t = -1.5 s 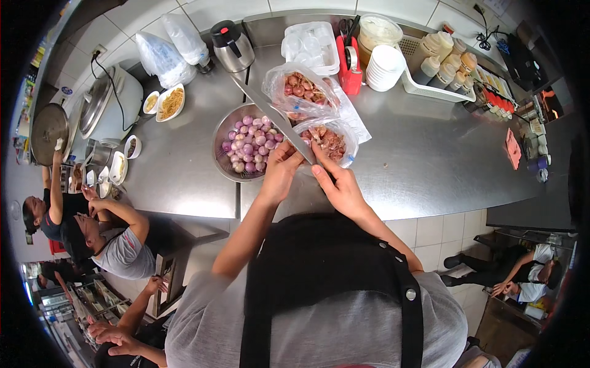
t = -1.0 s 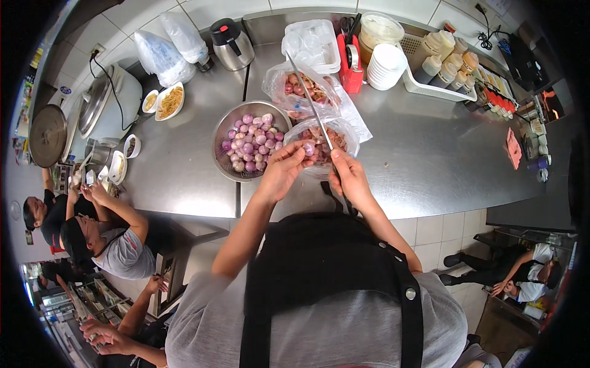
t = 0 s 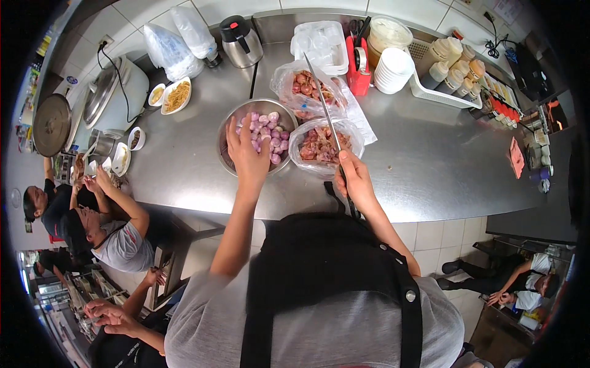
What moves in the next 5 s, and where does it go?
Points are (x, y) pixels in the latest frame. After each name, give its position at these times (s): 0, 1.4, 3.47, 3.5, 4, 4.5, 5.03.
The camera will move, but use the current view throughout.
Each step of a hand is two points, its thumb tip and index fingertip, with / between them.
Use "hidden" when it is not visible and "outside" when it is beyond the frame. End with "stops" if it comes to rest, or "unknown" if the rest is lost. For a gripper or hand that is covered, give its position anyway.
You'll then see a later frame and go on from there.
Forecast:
long kitchen knife with black handle: (331, 127) (371, 126) (337, 125) (336, 125) (305, 127) (311, 120) (320, 124)
shallot: hidden hidden (317, 119) (318, 121) (304, 141) (312, 138) (317, 139)
left hand: (266, 136)/(251, 113) (314, 149)/(312, 139) (308, 110)/(316, 103) (310, 113)/(317, 105) (315, 136)/(317, 122) (320, 137)/(316, 128) (324, 142)/(317, 132)
right hand: (343, 149)/(331, 151) (355, 146)/(386, 129) (346, 150)/(352, 129) (343, 150)/(349, 129) (328, 163)/(330, 139) (328, 160)/(331, 137) (332, 152)/(329, 134)

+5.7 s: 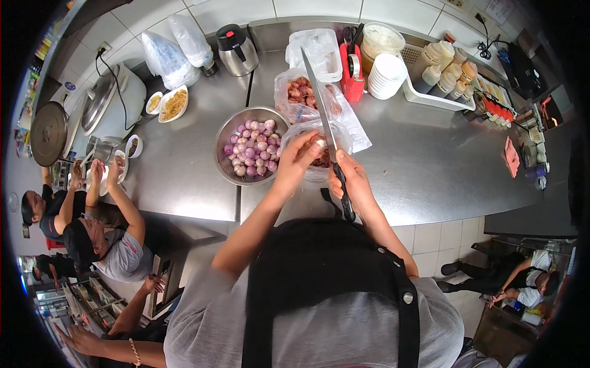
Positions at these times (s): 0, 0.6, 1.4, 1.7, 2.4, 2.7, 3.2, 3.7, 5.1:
long kitchen knife with black handle: (327, 132) (330, 139) (360, 135) (359, 151) (382, 151) (373, 151) (353, 153) (346, 151) (317, 136)
shallot: (319, 143) (317, 140) (315, 137) (315, 137) (317, 139) (318, 139) hidden hidden (306, 142)
clear plastic bag of shallot peels: (316, 152) (315, 151) (323, 168) (328, 176) (346, 176) (345, 177) (328, 176) (322, 176) (311, 157)
left hand: (319, 145)/(319, 131) (287, 134)/(290, 129) (295, 171)/(285, 163) (299, 133)/(293, 131) (316, 157)/(315, 150) (326, 144)/(317, 133) (330, 132)/(318, 120) (302, 125)/(299, 110) (303, 143)/(305, 129)
right hand: (341, 149)/(325, 149) (340, 153)/(340, 143) (358, 177)/(367, 146) (364, 193)/(372, 161) (381, 188)/(389, 159) (368, 183)/(382, 160) (353, 189)/(362, 162) (347, 187)/(357, 160) (334, 170)/(335, 145)

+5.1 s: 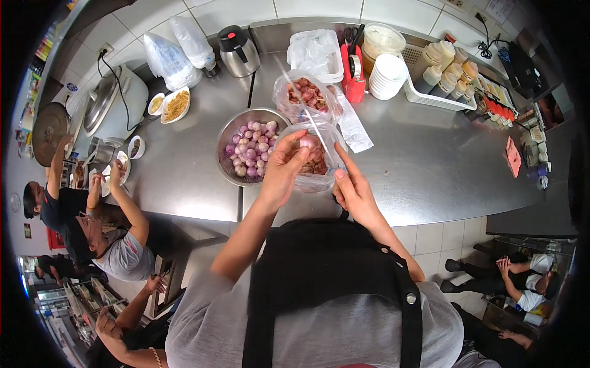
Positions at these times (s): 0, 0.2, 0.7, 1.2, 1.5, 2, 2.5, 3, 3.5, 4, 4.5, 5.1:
long kitchen knife with black handle: (319, 136) (301, 139) (297, 138) (315, 135) (318, 136) (297, 140) (321, 136) (300, 145) (304, 141) (313, 140) (321, 138) (318, 139)
shallot: (308, 143) (301, 150) (301, 154) (310, 152) (307, 152) (301, 156) (308, 156) (301, 158) (304, 160) (303, 160) (299, 153) (300, 153)
left hand: (304, 143)/(307, 129) (306, 147)/(309, 133) (302, 148)/(310, 141) (302, 149)/(313, 139) (298, 149)/(311, 140) (307, 157)/(310, 139) (305, 157)/(308, 141) (304, 161)/(303, 141) (303, 162)/(302, 144) (307, 161)/(305, 148) (293, 151)/(299, 138) (297, 154)/(299, 140)
right hand: (336, 170)/(337, 146) (326, 175)/(331, 145) (322, 179)/(320, 152) (334, 164)/(322, 150) (335, 162)/(325, 149) (320, 176)/(323, 147) (334, 163)/(322, 152) (322, 174)/(320, 153) (323, 172)/(314, 155) unknown

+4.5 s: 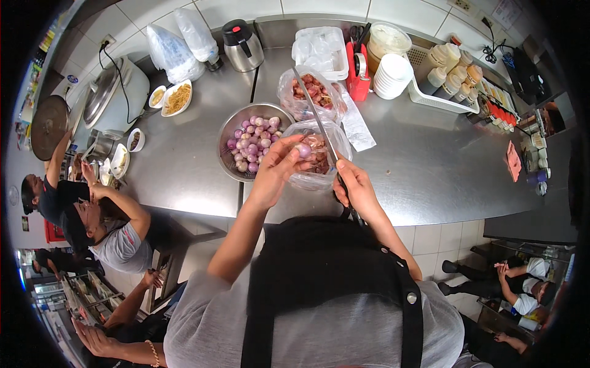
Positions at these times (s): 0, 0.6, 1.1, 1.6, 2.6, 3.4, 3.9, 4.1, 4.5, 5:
long kitchen knife with black handle: (324, 136) (322, 137) (324, 135) (321, 135) (325, 134) (321, 140) (313, 146) (297, 146) (298, 142) (321, 142)
left hand: (297, 148)/(303, 135) (301, 151)/(302, 137) (302, 151)/(304, 139) (301, 150)/(303, 138) (304, 151)/(303, 136) (305, 158)/(306, 142) (305, 156)/(299, 137) (309, 160)/(303, 141) (308, 162)/(303, 144) (296, 150)/(301, 134)
right hand: (339, 160)/(329, 147) (338, 161)/(328, 152) (339, 159)/(329, 153) (338, 161)/(328, 154) (340, 161)/(336, 142) (333, 164)/(325, 144) (328, 168)/(326, 149) (320, 176)/(322, 145) (320, 177)/(317, 151) (332, 164)/(325, 150)

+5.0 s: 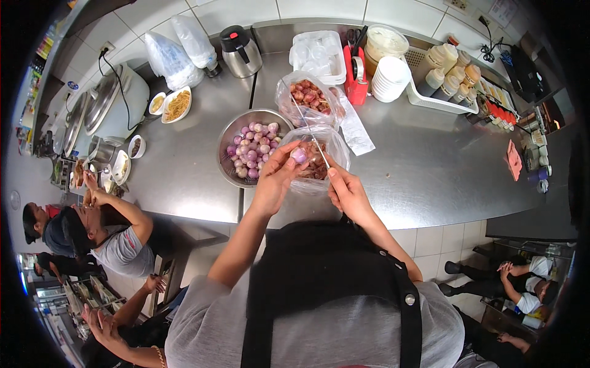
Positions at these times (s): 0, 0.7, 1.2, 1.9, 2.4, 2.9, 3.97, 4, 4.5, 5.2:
long kitchen knife with black handle: (318, 147) (309, 153) (294, 146) (308, 145) (299, 151) (317, 145) (309, 147) (309, 147) (316, 145) (300, 152)
left hand: (294, 156)/(299, 140) (304, 164)/(298, 147) (306, 168)/(300, 152) (299, 162)/(295, 141) (308, 171)/(299, 152) (295, 160)/(297, 144) (301, 165)/(301, 149) (301, 165)/(302, 149) (299, 163)/(302, 148) (305, 164)/(301, 152)
right hand: (330, 169)/(323, 156) (323, 175)/(317, 154) (316, 179)/(313, 157) (325, 172)/(317, 162) (317, 180)/(312, 159) (332, 169)/(321, 158) (324, 174)/(313, 160) (325, 173)/(313, 160) (330, 170)/(319, 156) (318, 181)/(314, 160)

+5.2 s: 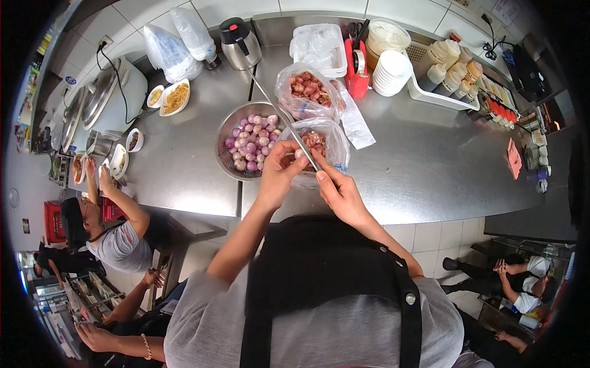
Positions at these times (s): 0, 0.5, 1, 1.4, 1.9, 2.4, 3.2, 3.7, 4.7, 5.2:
long kitchen knife with black handle: (301, 144) (305, 146) (302, 144) (319, 137) (313, 145) (299, 144) (318, 141) (298, 140) (314, 147) (318, 145)
left hand: (305, 156)/(301, 144) (304, 157)/(300, 145) (303, 159)/(300, 148) (297, 152)/(300, 141) (299, 155)/(292, 135) (307, 161)/(303, 140) (288, 144)/(297, 131) (306, 156)/(309, 139) (300, 154)/(302, 141) (301, 153)/(306, 140)
right hand: (318, 174)/(314, 152) (321, 171)/(312, 153) (319, 171)/(312, 155) (331, 162)/(324, 147) (327, 168)/(320, 157) (317, 173)/(316, 152) (331, 162)/(320, 168) (320, 173)/(319, 149) (326, 169)/(323, 149) (327, 164)/(320, 147)

